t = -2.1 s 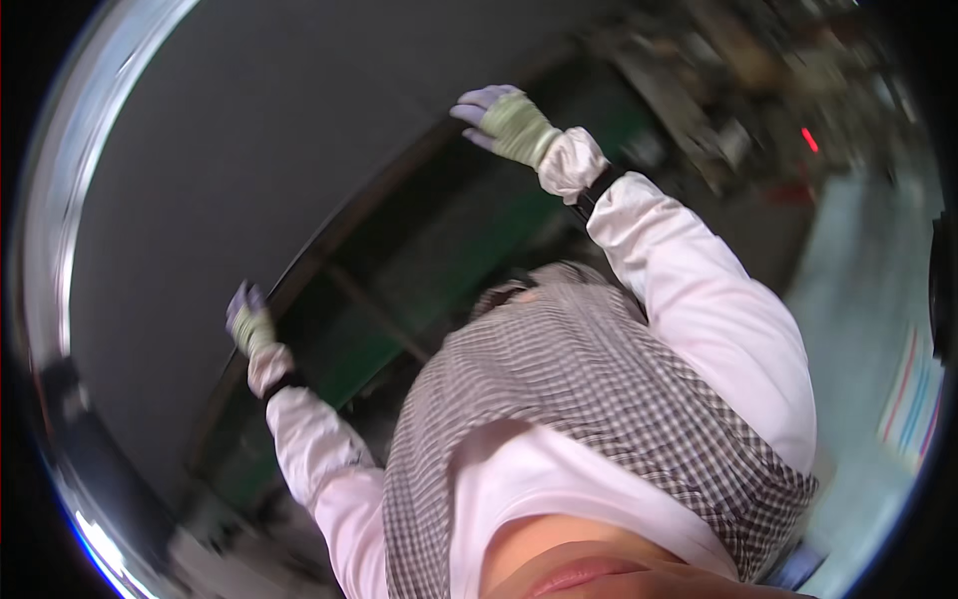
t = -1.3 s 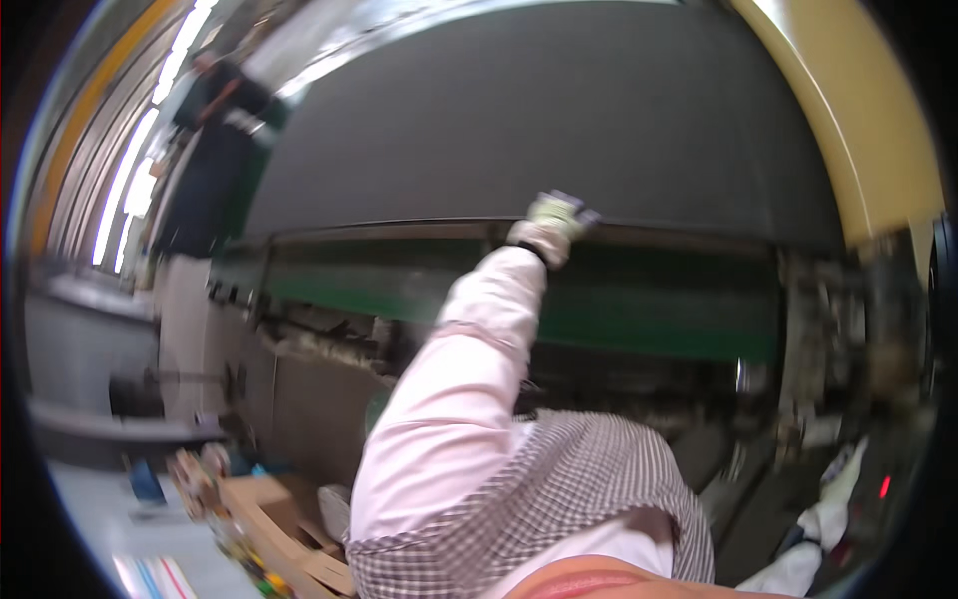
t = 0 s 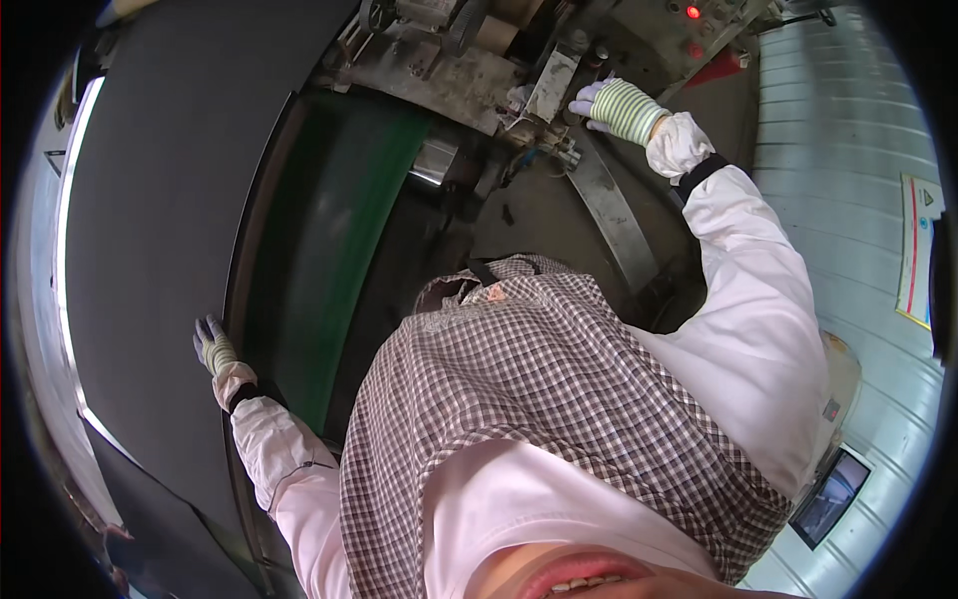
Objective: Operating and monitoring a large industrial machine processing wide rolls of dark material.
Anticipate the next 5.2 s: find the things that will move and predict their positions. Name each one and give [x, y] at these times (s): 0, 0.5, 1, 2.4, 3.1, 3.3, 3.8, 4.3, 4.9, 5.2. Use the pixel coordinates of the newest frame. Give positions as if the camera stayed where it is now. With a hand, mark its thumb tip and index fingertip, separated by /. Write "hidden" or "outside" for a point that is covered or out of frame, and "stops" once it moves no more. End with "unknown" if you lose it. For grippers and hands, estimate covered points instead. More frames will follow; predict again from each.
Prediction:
dark foam sheet: [172, 210] [156, 171] [167, 152] [262, 35] hidden hidden hidden hidden hidden hidden
dark foam sheet: [165, 539] [165, 539] [165, 539] [119, 324] [134, 266] [126, 237] [136, 209] [150, 172] [171, 169] [174, 138]
left hand: [210, 318]/[197, 319] [213, 324]/[196, 329] [214, 306]/[197, 308] [207, 302]/[197, 306] [226, 290]/[211, 295] [226, 280]/[211, 286] [257, 200]/[242, 192] [218, 309]/[210, 309] [221, 300]/[208, 297] [220, 292]/[210, 296]
right hand: [591, 123]/[577, 106] [581, 140]/[570, 125] [577, 140]/[567, 124] [569, 124]/[573, 95] [425, 172]/[422, 139] [462, 162]/[463, 130] [466, 179]/[468, 150] [505, 190]/[511, 166] [568, 138]/[565, 118] [554, 133]/[549, 114]

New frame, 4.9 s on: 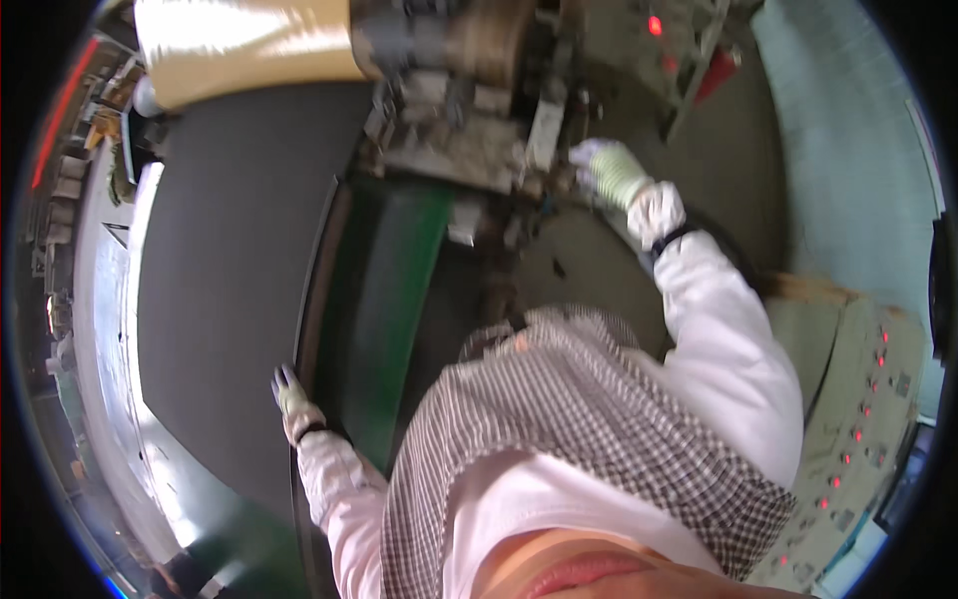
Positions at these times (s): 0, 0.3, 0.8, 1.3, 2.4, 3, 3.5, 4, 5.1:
dark foam sheet: [232, 255] [232, 229] [239, 204] [250, 221] [250, 221] hidden hidden hidden hidden
dark foam sheet: hidden [176, 565] [176, 565] [213, 490] [195, 398] [214, 333] [208, 292] [214, 259] [185, 208]
left hand: [291, 370]/[279, 367] [290, 363]/[281, 366] [301, 328]/[288, 326] [285, 392]/[266, 401] [314, 410]/[304, 413] [302, 379]/[289, 384] [297, 366]/[278, 370] [295, 392]/[281, 405] [308, 330]/[283, 332]
right hand: [582, 175]/[575, 157] [570, 174]/[561, 157] [573, 171]/[564, 156] [564, 159]/[558, 139] [353, 168]/[339, 149] [619, 124]/[613, 106] [605, 138]/[593, 123] [603, 132]/[596, 118] [604, 109]/[604, 92]

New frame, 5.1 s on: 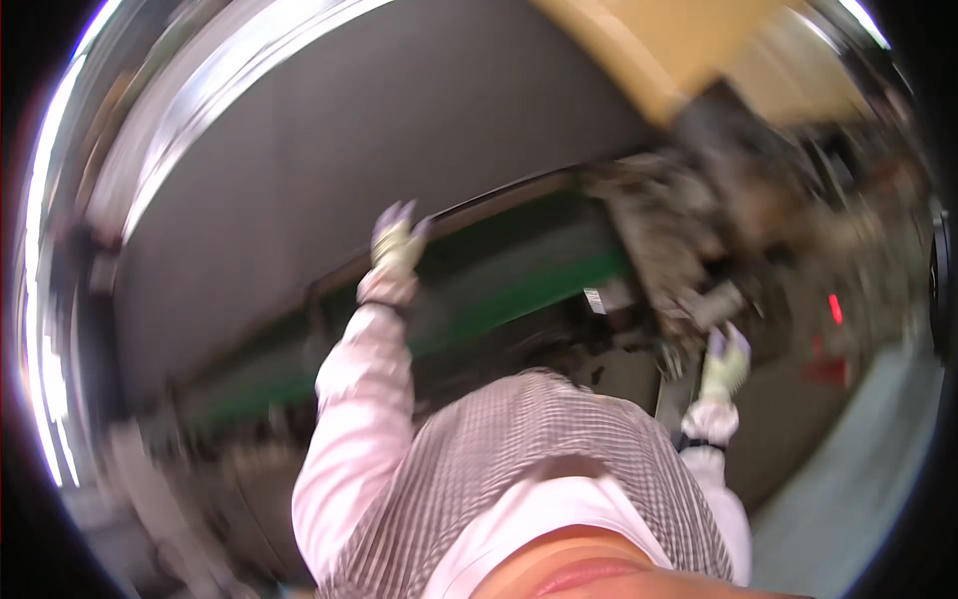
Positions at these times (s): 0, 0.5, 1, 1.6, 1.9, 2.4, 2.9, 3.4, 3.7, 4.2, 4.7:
dark foam sheet: [479, 97] [318, 143] [318, 143] [318, 143] hidden hidden hidden hidden hidden hidden hidden
dark foam sheet: [195, 270] [172, 296] [176, 294] [277, 165] [351, 136] [386, 126] [385, 123] [405, 103] [412, 110] [399, 120] [399, 155]
dark foam sheet: hidden hidden hidden hidden hidden [70, 452] [70, 452] [70, 452] [70, 452] [70, 452] [160, 377]
left hand: [426, 223]/[410, 203] [295, 279]/[287, 281] [275, 300]/[265, 296] [318, 298]/[306, 287] [373, 271]/[355, 260] [446, 238]/[429, 224] [360, 265]/[349, 257] [390, 245]/[374, 239] [392, 244]/[374, 237] [373, 273]/[355, 258] [281, 345]/[262, 339]
right hand: [715, 336]/[727, 328] [504, 251]/[504, 230] [495, 185]/[502, 154] [529, 378]/[535, 375] [617, 443]/[623, 438] [622, 421]/[628, 415] [636, 421]/[641, 416] [701, 378]/[705, 381] [838, 255]/[859, 223] [832, 183]/[853, 154] [508, 252]/[507, 220]

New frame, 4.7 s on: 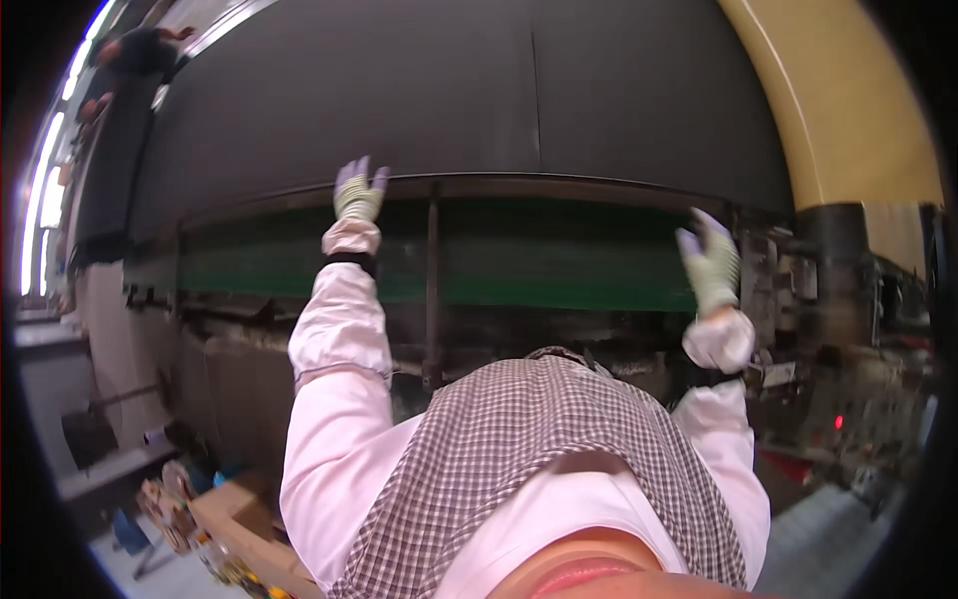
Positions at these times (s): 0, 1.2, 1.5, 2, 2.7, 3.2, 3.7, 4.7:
dark foam sheet: [329, 105] [682, 79] [736, 114] [711, 102] [552, 81] [484, 57] [543, 28] [709, 81]
dark foam sheet: hidden [196, 73] [196, 73] [196, 73] [196, 73] [177, 189] [191, 154] [432, 50]
left hand: [385, 174]/[365, 157] [516, 186]/[501, 169] [583, 184]/[565, 166] [581, 158]/[563, 138] [537, 182]/[515, 151] [357, 177]/[338, 164] [445, 176]/[441, 164] [447, 177]/[437, 157]
right hand: [685, 234]/[697, 211] [647, 415]/[655, 410] [644, 434]/[648, 434] [661, 419]/[663, 419] [678, 389]/[679, 388] [613, 266]/[612, 258] [452, 153]/[448, 138] [631, 355]/[635, 353]

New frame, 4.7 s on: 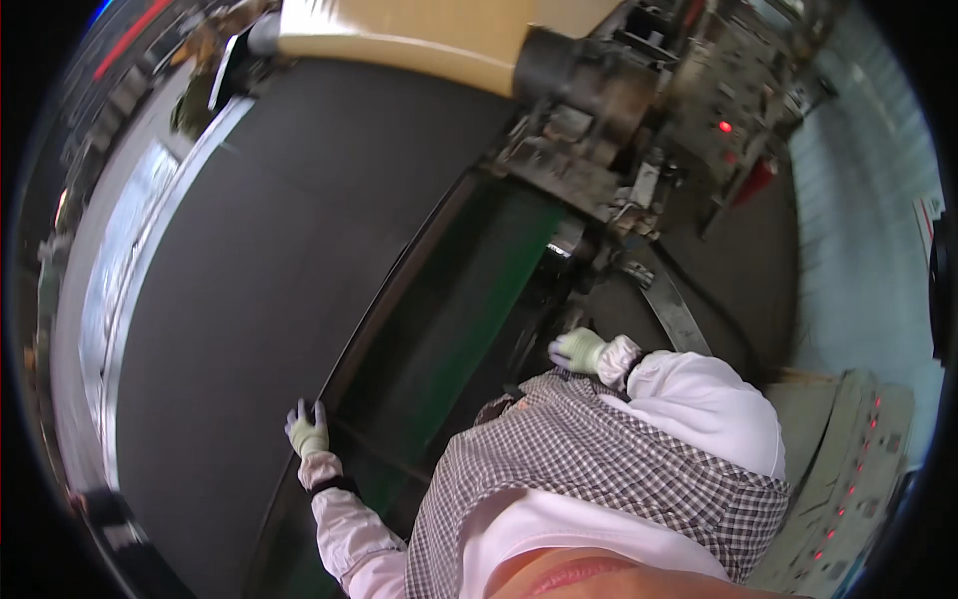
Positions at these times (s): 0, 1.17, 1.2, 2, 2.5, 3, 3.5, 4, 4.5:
dark foam sheet: [210, 359] [332, 193] [330, 194] [268, 286] [278, 305] [297, 229] [327, 180] [395, 131] [395, 131]
dark foam sheet: hidden [127, 447] [127, 447] [127, 447] [189, 552] [191, 455] [215, 414] [229, 373] [269, 286]
left hand: [319, 406]/[301, 400] [390, 261]/[372, 256] [377, 273]/[358, 271] [360, 334]/[330, 332] [274, 482]/[253, 487] [300, 425]/[288, 421] [350, 347]/[329, 342] [305, 419]/[292, 416] [356, 341]/[337, 339]
right hand: [555, 359]/[557, 353] [659, 102]/[669, 78] [664, 80]/[672, 63] [568, 300]/[554, 278] [594, 360]/[590, 350] [588, 388]/[588, 374] [617, 395]/[620, 385] [638, 397]/[639, 392] [620, 384]/[623, 379]

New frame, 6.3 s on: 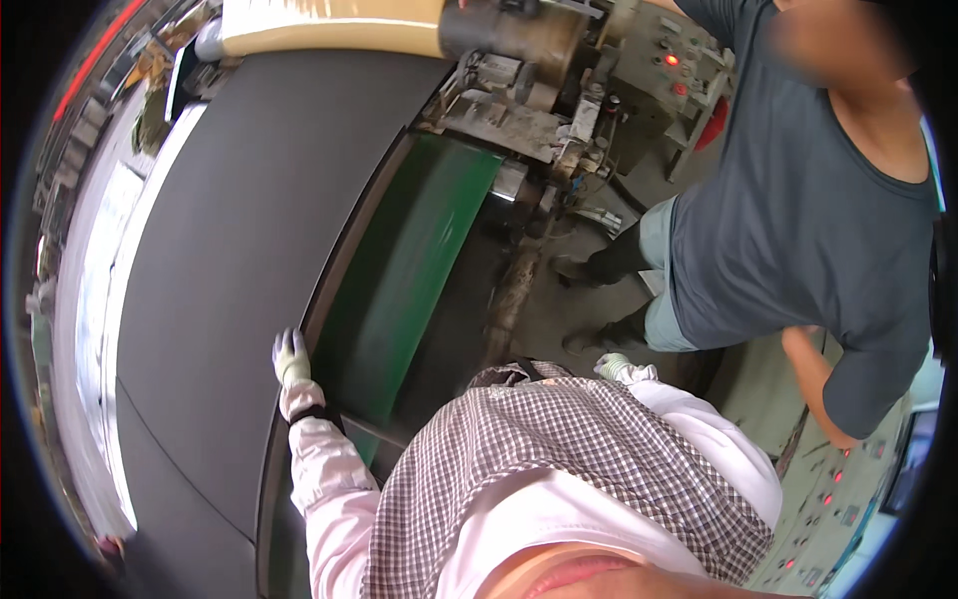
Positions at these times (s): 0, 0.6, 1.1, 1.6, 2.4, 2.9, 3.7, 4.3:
dark foam sheet: [239, 255] [214, 305] [323, 72] [323, 72] [323, 72] [323, 72] hidden hidden
dark foam sheet: [172, 532] [172, 532] [175, 426] [204, 352] [206, 303] [241, 233] [241, 222] [244, 211]
left hand: [296, 337]/[289, 330] [308, 331]/[292, 324] [269, 397]/[257, 390] [311, 298]/[297, 292] [268, 364]/[261, 365] [312, 269]/[299, 271] [265, 357]/[255, 358] [260, 348]/[252, 356]
right hand: [593, 370]/[597, 365] [594, 354]/[595, 346] [574, 348]/[577, 340] [579, 363]/[583, 356] [576, 350]/[578, 344] [584, 363]/[587, 358] [579, 354]/[582, 349] [585, 361]/[588, 357]

